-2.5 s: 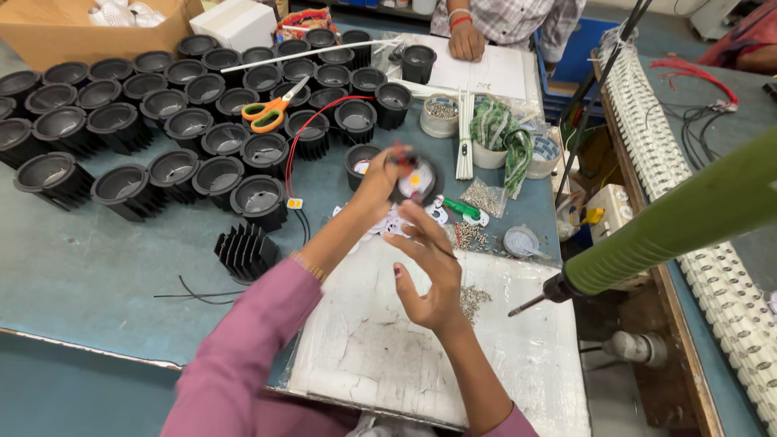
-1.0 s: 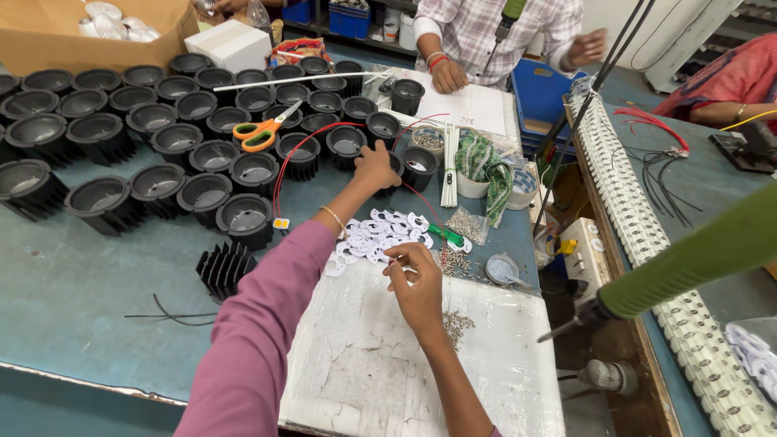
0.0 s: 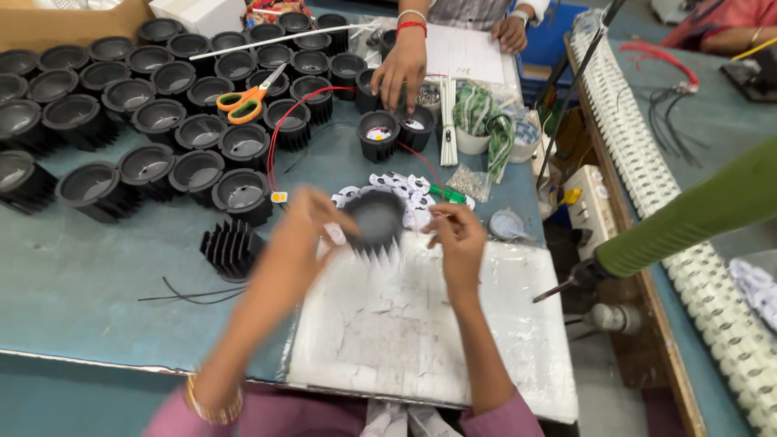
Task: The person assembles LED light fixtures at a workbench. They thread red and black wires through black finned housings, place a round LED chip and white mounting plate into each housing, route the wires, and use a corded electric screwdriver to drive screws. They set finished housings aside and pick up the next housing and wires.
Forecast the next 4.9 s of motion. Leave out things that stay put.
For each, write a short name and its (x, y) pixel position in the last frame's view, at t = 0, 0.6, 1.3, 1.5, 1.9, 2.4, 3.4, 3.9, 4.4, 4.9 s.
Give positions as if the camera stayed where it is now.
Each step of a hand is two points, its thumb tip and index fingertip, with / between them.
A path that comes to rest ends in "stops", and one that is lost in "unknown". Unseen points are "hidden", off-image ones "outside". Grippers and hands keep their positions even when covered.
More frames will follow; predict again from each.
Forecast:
black finned housing: (374, 225) (394, 315) stops
LED chip with red and black wires: (279, 197) (269, 195) (291, 177) (285, 184) (275, 276) outside (425, 387) stops
left hand: (340, 253)/(347, 230) (302, 220)/(276, 195) (306, 202)/(293, 176) (285, 193)/(275, 163) (260, 295)/(269, 265) outside/(401, 435) (416, 392)/(421, 390) (414, 387)/(419, 385) stops
right hand: (436, 217)/(429, 212) (443, 339)/(437, 333) (460, 348)/(452, 343) (465, 341)/(458, 334) (430, 335)/(437, 304) outside (519, 227)/(520, 221) (517, 234)/(508, 225) (525, 226)/(522, 228) (526, 229)/(522, 226)

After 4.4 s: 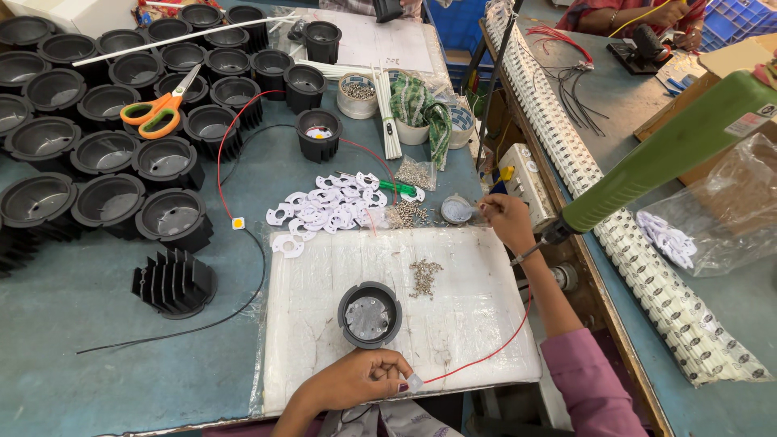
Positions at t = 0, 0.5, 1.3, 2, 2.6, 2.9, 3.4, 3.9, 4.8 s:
LED chip with red and black wires: (414, 382) (416, 383) (414, 384) (414, 385) (412, 385) (412, 381) (419, 370) (424, 358) (423, 358)
small paste spatula: (474, 212) (472, 213) (469, 213) (469, 218) (480, 225) (501, 228) (490, 331) (437, 357) (434, 356)
left hand: (404, 387)/(408, 383) (405, 388)/(408, 385) (403, 389)/(407, 385) (404, 392)/(408, 388) (402, 388)/(403, 389) (399, 386)/(401, 387) (403, 376)/(406, 379) (410, 364)/(413, 370) (407, 360)/(414, 367)
right hand: (483, 205)/(481, 207) (484, 208)/(480, 205) (479, 208)/(473, 210) (479, 214)/(474, 213) (493, 219)/(489, 218) (517, 224)/(513, 226) (508, 343)/(503, 338) (449, 381)/(450, 368) (460, 386)/(446, 365)

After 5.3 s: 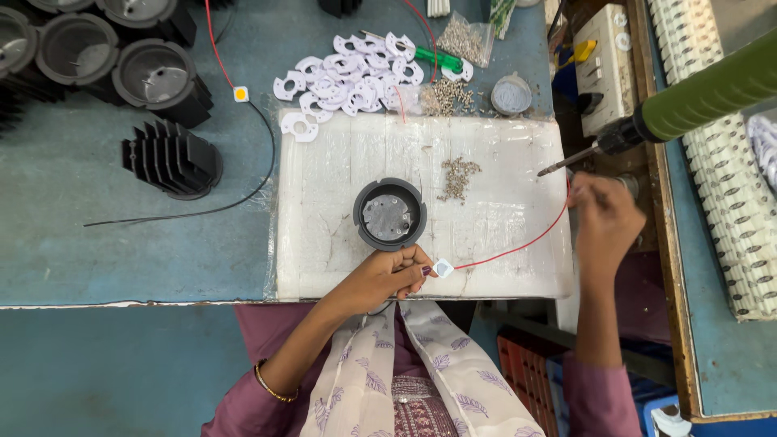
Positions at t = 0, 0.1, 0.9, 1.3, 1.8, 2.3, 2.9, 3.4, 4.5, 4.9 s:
LED chip with red and black wires: (443, 268) (443, 272) (429, 310) (380, 313) (375, 272) (364, 236) (370, 208) (365, 219) (378, 214) (378, 214)
small paste spatula: (569, 178) (568, 139) (526, 105) stops
left hand: (425, 270)/(433, 274) (425, 273)/(434, 275) (407, 310)/(418, 308) (353, 327)/(368, 309) (341, 281)/(364, 258) (330, 254)/(352, 225) (328, 217)/(323, 211) (337, 220)/(331, 218) (316, 144)/(299, 116) (309, 140)/(292, 93)
right hand: (580, 188)/(574, 186) (578, 149)/(578, 144) (639, 255)/(630, 239) (457, 324)/(420, 290) (434, 316)/(391, 262) (415, 277)/(372, 240) (429, 243)/(381, 208) (424, 243)/(380, 216) (473, 217)/(461, 204) (474, 216)/(462, 202)

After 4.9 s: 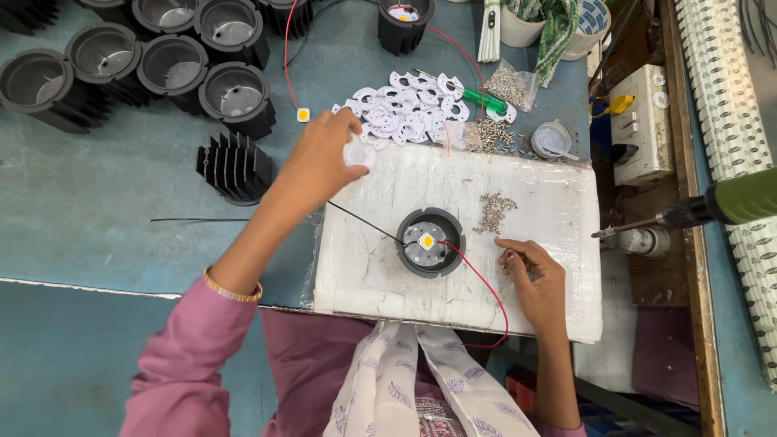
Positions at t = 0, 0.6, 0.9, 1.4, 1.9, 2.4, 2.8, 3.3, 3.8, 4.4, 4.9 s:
black finned housing: (430, 242) (430, 242) (430, 242) (430, 242) (430, 242) (430, 242) (435, 247) (432, 267) (435, 286) stops
white mounting plate: (358, 153) (442, 256) (442, 258) (442, 253) (439, 251) (437, 251) (434, 250) (432, 274) (438, 290) (436, 292) (430, 291)
small silver screw: hidden hidden hidden hidden hidden hidden hidden hidden hidden (495, 238) (489, 258)
left hand: (366, 171)/(358, 129) (423, 246)/(469, 224) (420, 241)/(466, 227) (422, 241)/(427, 236) (426, 240)/(429, 237) (425, 237)/(426, 236) (419, 246)/(431, 234) (421, 263)/(434, 249) (415, 288)/(429, 275) (415, 285)/(426, 276) (416, 280)/(432, 273)
right hand: (509, 256)/(499, 242) (509, 255)/(500, 241) (509, 257)/(500, 243) (508, 254)/(500, 242) (509, 254)/(500, 243) (507, 254)/(499, 241) (428, 280)/(456, 226) (419, 294)/(444, 239) (509, 253)/(504, 236) (499, 242)/(499, 234) (492, 264)/(494, 251)

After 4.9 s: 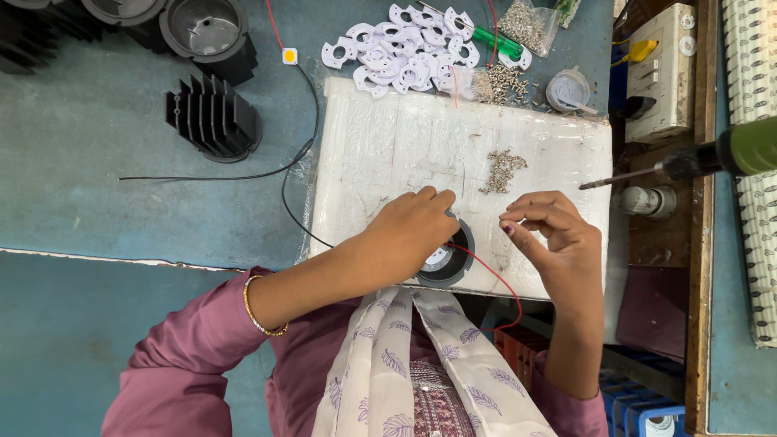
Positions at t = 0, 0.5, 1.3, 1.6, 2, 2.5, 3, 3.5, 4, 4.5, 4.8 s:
green electric screwdriver: (743, 149) (743, 149) (743, 149) (743, 149) (670, 254) (639, 257) (629, 267) (660, 245) (714, 300) (714, 301) (718, 291)
small silver screw: (501, 221) (481, 239) (444, 239) (442, 244) hidden hidden hidden hidden hidden hidden hidden
left hand: (422, 244)/(439, 237) (419, 247)/(437, 237) (418, 248)/(434, 233) (417, 244)/(429, 236) (417, 246)/(430, 236) (421, 238)/(431, 235) (425, 237)/(432, 234) (432, 240)/(441, 237) (476, 200)/(478, 190) (472, 189)/(473, 184) (483, 210)/(489, 202)
right hand: (505, 228)/(508, 213) (484, 249)/(484, 233) (472, 244)/(469, 226) unknown

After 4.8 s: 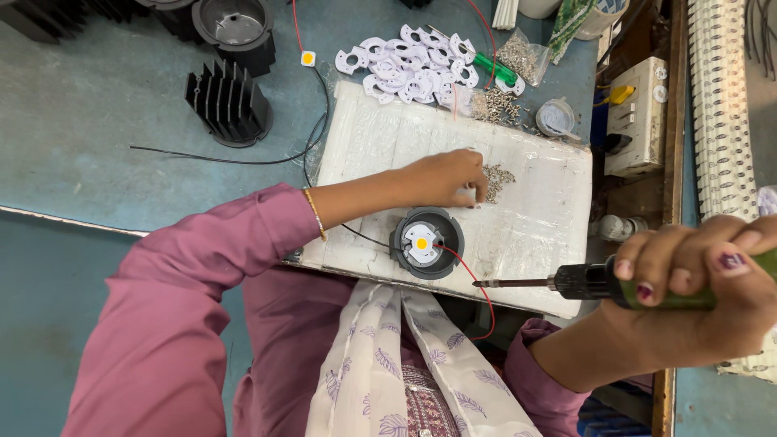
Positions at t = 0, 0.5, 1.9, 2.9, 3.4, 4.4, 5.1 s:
green electric screwdriver: (674, 285) (688, 281) (641, 195) (645, 202) (634, 197) (618, 198) (586, 160)
small silver screw: (478, 199) (494, 200) (440, 230) (438, 223) (430, 229) hidden hidden
left hand: (471, 207)/(477, 200) (480, 210)/(479, 206) (435, 233)/(447, 199) (430, 226)/(426, 198) (428, 231)/(446, 183) (418, 240)/(458, 187) (418, 276)/(410, 203)
right hand: (727, 261)/(720, 265) (746, 254)/(739, 258) (684, 152)/(677, 147) (711, 170)/(683, 190) (640, 164)/(666, 146) (554, 176)/(578, 176) (475, 153)/(504, 157)

